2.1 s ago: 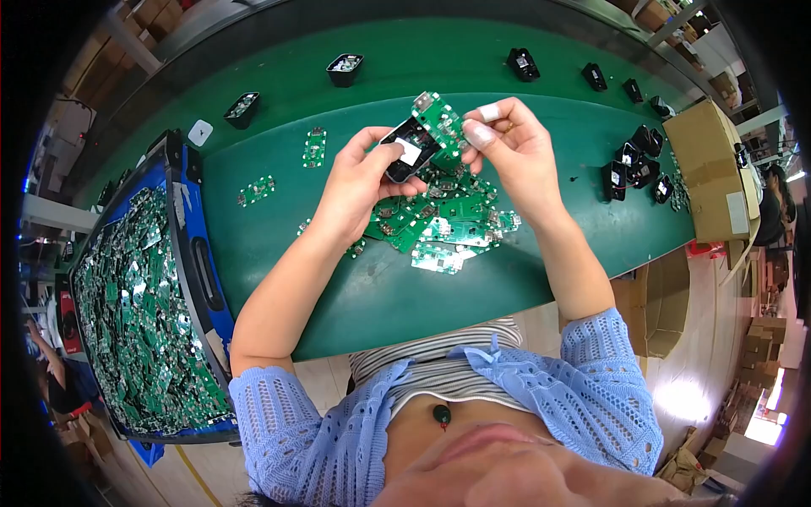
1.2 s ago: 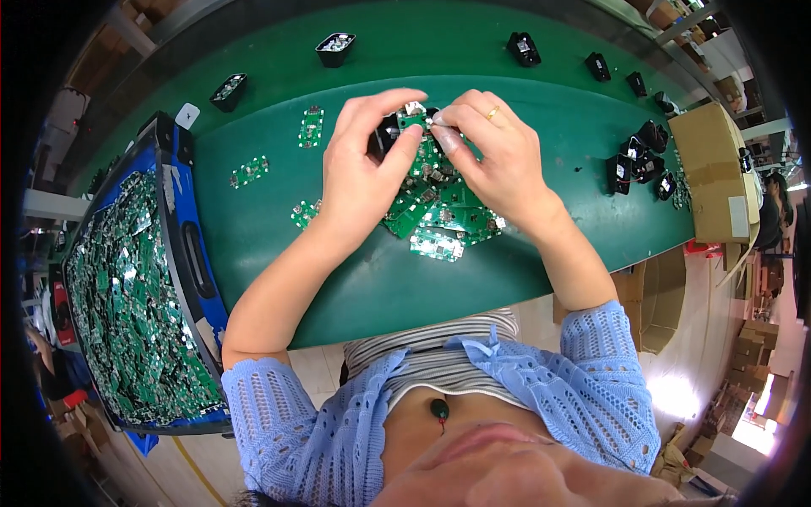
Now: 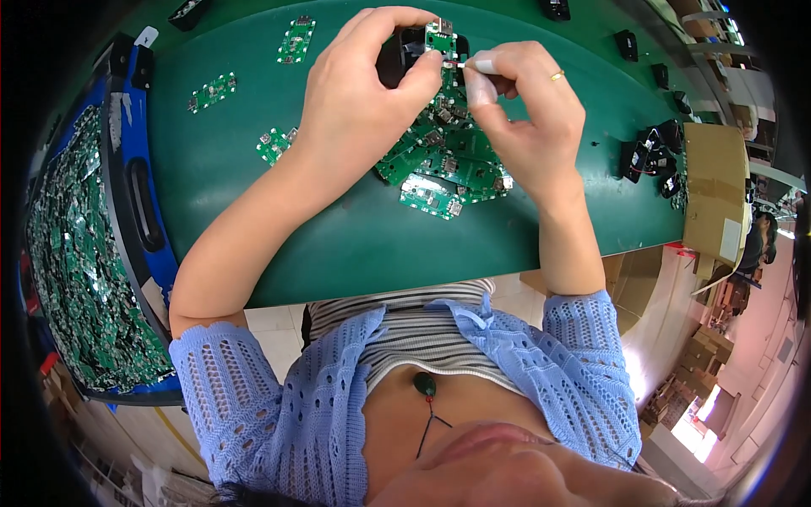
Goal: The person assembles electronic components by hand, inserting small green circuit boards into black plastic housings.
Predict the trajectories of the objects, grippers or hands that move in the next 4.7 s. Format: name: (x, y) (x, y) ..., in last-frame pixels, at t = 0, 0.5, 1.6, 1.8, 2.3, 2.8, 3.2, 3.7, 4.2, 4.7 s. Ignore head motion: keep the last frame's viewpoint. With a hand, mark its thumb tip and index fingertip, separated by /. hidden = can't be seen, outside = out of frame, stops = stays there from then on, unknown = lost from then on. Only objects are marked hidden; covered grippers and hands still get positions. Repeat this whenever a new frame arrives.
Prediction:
black plastic housing: (405, 53) hidden (437, 52) (441, 51) (427, 28) (422, 75) (414, 71) (417, 58) (452, 62) (441, 50)
green circuit board: (444, 61) (446, 63) (460, 71) (458, 76) (436, 39) (432, 78) (440, 79) (422, 83) (455, 63) (441, 53)
right hand: (474, 73)/(482, 63) (463, 82)/(475, 74) (458, 82)/(472, 83) (452, 79)/(465, 81) (454, 64)/(488, 30) (465, 85)/(477, 52) (470, 93)/(484, 52) (442, 96)/(435, 79) (463, 70)/(476, 63) (452, 67)/(473, 38)

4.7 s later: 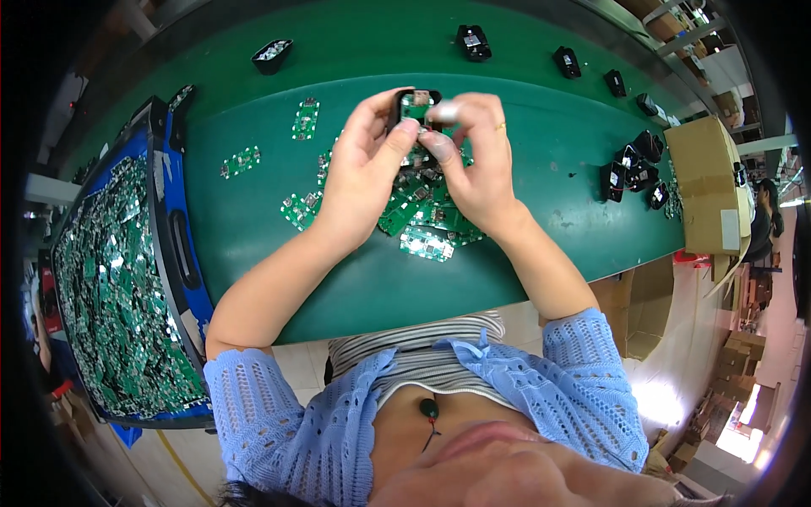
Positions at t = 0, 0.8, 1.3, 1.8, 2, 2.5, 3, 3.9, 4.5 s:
black plastic housing: (416, 120) (382, 40) (359, 39) stops
green circuit board: (417, 123) (381, 41) (359, 33) stops
black plastic housing: (473, 42) (459, 44) (420, 66) (382, 103) (392, 113) (371, 96) (377, 102) (382, 114) (376, 108)
green circuit board: hidden hidden hidden hidden (435, 129) (426, 129) (432, 93) (406, 97) (409, 105)
left hand: (412, 120)/(412, 93) (379, 28)/(372, 33) (434, 50)/(434, 56) (381, 102)/(386, 98) (387, 105)/(387, 100) (367, 88)/(365, 86) (375, 97)/(377, 94) (397, 93)/(392, 95) (402, 100)/(404, 87)
right hand: (428, 133)/(438, 106) (447, 52)/(469, 42) (444, 77)/(437, 67) (449, 140)/(429, 129) (453, 122)/(445, 114) (431, 145)/(454, 131) (455, 102)/(461, 85) (418, 108)/(433, 86) (430, 99)/(435, 94)

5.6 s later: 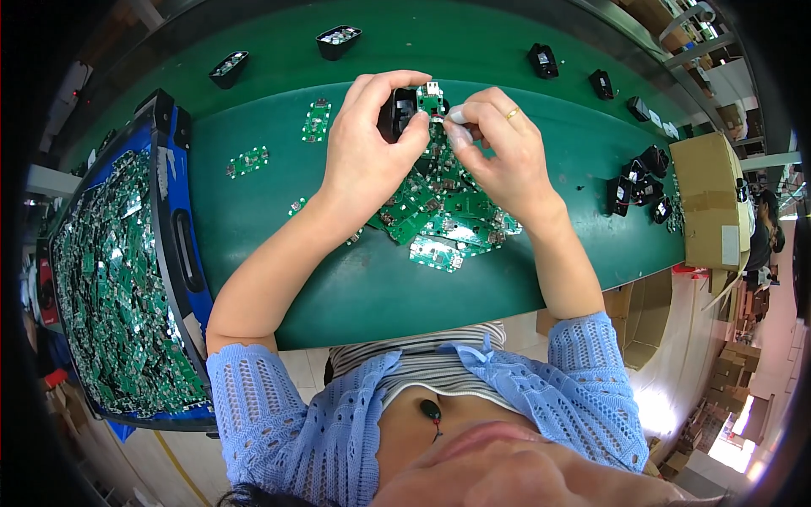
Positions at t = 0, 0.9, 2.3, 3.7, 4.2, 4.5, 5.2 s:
black plastic housing: (403, 114) (429, 130) (431, 117) (446, 113) (425, 108) (411, 93) (438, 51)
green circuit board: (432, 117) (447, 128) (424, 131) (447, 115) (428, 110) (412, 93) (438, 52)
left hand: (422, 117)/(422, 81) (438, 133)/(454, 106) (422, 103)/(431, 90) (427, 107)/(432, 93) (425, 103)/(418, 88) (406, 78)/(410, 71) (436, 40)/(433, 38)
right hand: (451, 130)/(463, 120) (460, 137)/(467, 130) (460, 142)/(461, 117) (462, 132)/(458, 115) (437, 125)/(441, 101) (423, 112)/(416, 80) (439, 58)/(440, 39)

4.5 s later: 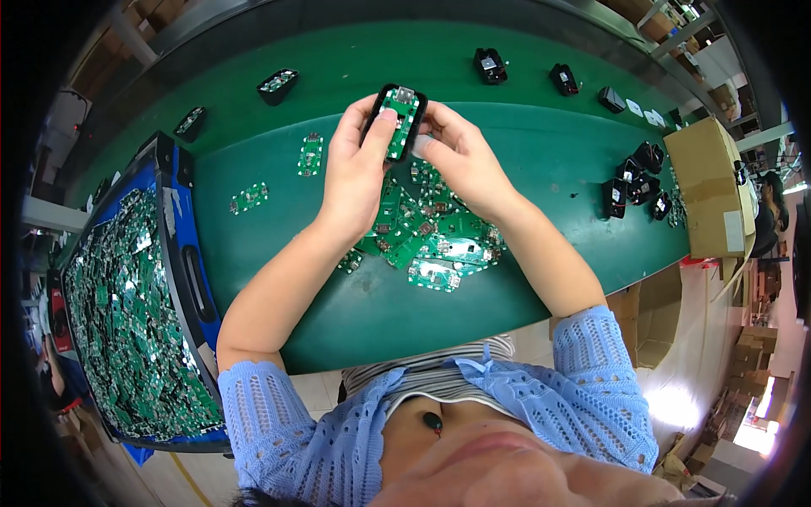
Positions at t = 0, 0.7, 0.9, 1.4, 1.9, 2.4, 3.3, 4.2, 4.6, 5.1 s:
black plastic housing: (395, 122) (421, 74) (392, 66) (376, 65) stops
green circuit board: (397, 122) (422, 75) (392, 67) (376, 60) stops
black plastic housing: (489, 66) (489, 66) (489, 66) (434, 91) (379, 121) (398, 133) (401, 143) (391, 139) (397, 147) (407, 145)
green circuit board: hidden (435, 173) (435, 173) (435, 173) (435, 172) (455, 157) (430, 126) (419, 143) (428, 149) (436, 154)
left hand: (388, 108)/(393, 100) (418, 63)/(416, 61) (395, 55)/(387, 58) (436, 78)/(431, 80) (365, 111)/(367, 106) (389, 120)/(394, 120) (400, 123)/(406, 121) (416, 132)/(413, 112) (424, 137)/(426, 125) (432, 141)/(429, 130)
right hand: (409, 140)/(400, 108) (422, 81)/(423, 62) (468, 59)/(505, 23) (452, 104)/(456, 70) (468, 176)/(435, 167) (481, 156)/(477, 147) (454, 131)/(462, 107) (440, 134)/(446, 126) stops

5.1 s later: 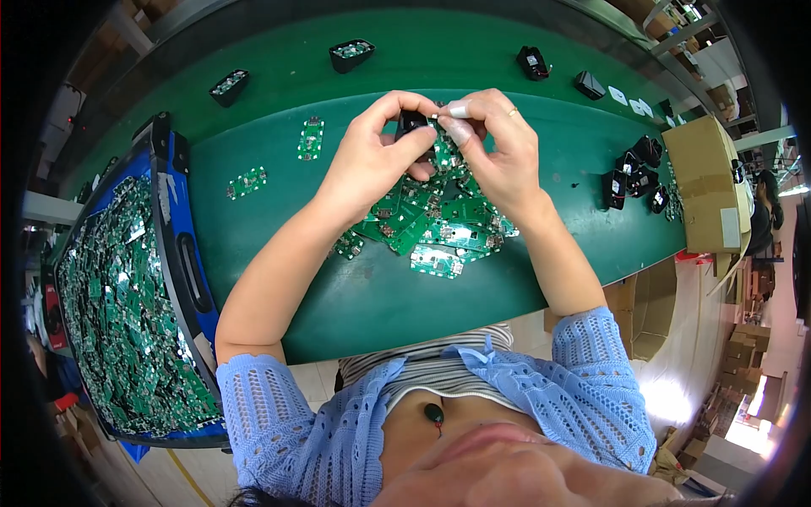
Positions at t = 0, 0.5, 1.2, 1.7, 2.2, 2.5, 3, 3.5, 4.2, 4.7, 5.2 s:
black plastic housing: (412, 129) (404, 119) (401, 120) (408, 122) (408, 121) (407, 121) (410, 123) (416, 133) (429, 124) (423, 116) (446, 119)
green circuit board: (442, 137) (438, 123) (431, 122) (433, 123) (435, 123) (434, 123) (437, 125) (441, 136) (428, 136) (428, 135) (450, 119)
left hand: (438, 124)/(435, 114) (430, 126)/(424, 93) (424, 127)/(416, 93) (426, 129)/(420, 92) (425, 130)/(419, 93) (423, 129)/(420, 91) (429, 133)/(429, 94) (430, 142)/(438, 111) (424, 121)/(428, 105) (420, 128)/(425, 96) (437, 120)/(434, 96)
right hand: (447, 122)/(455, 113) (459, 125)/(470, 117) (450, 131)/(463, 121) (448, 134)/(455, 124) (453, 135)/(463, 126) (451, 137)/(460, 128) (450, 136)/(458, 129) (452, 139)/(468, 135) (458, 137)/(465, 103) (437, 150)/(438, 136) (458, 123)/(465, 116)

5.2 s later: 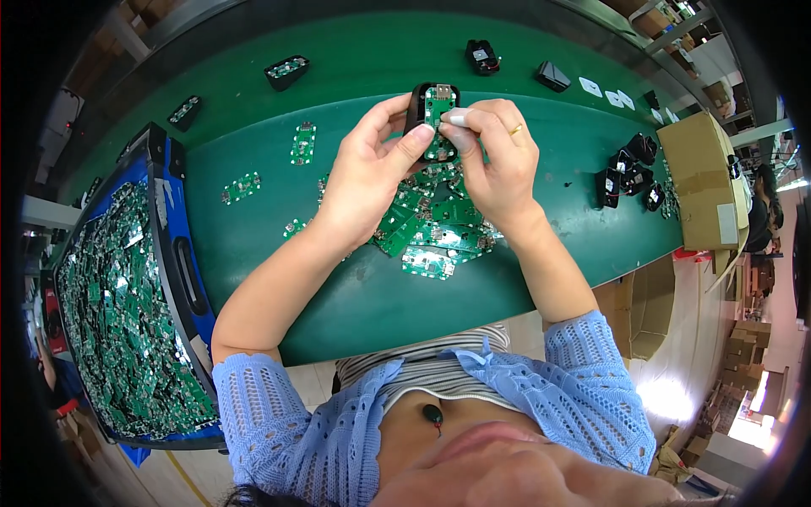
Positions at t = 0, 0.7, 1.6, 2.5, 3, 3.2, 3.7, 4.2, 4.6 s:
black plastic housing: (435, 122) (410, 99) (356, 56) stops
green circuit board: (438, 122) (410, 99) (356, 51) stops
black plastic housing: (482, 57) (482, 57) (441, 57) (350, 94) (355, 101) (370, 107) (371, 108) (368, 100) (381, 102)
green circuit board: hidden hidden hidden (376, 181) (435, 116) (419, 88) (414, 88) (422, 93) (408, 98)
left hand: (425, 123)/(422, 98) (411, 88)/(408, 77) (439, 57)/(432, 60) (355, 85)/(349, 73) (361, 87)/(365, 85) (375, 89)/(378, 90) (379, 87)/(383, 87) (373, 84)/(375, 80) (382, 82)/(394, 81)
right hand: (446, 125)/(453, 118) (417, 114)/(417, 83) (445, 89)/(453, 55) (367, 196)/(378, 163) (466, 123)/(466, 121) (457, 105)/(455, 101) (445, 100)/(446, 102) (455, 103)/(453, 106) (437, 107)/(437, 110)

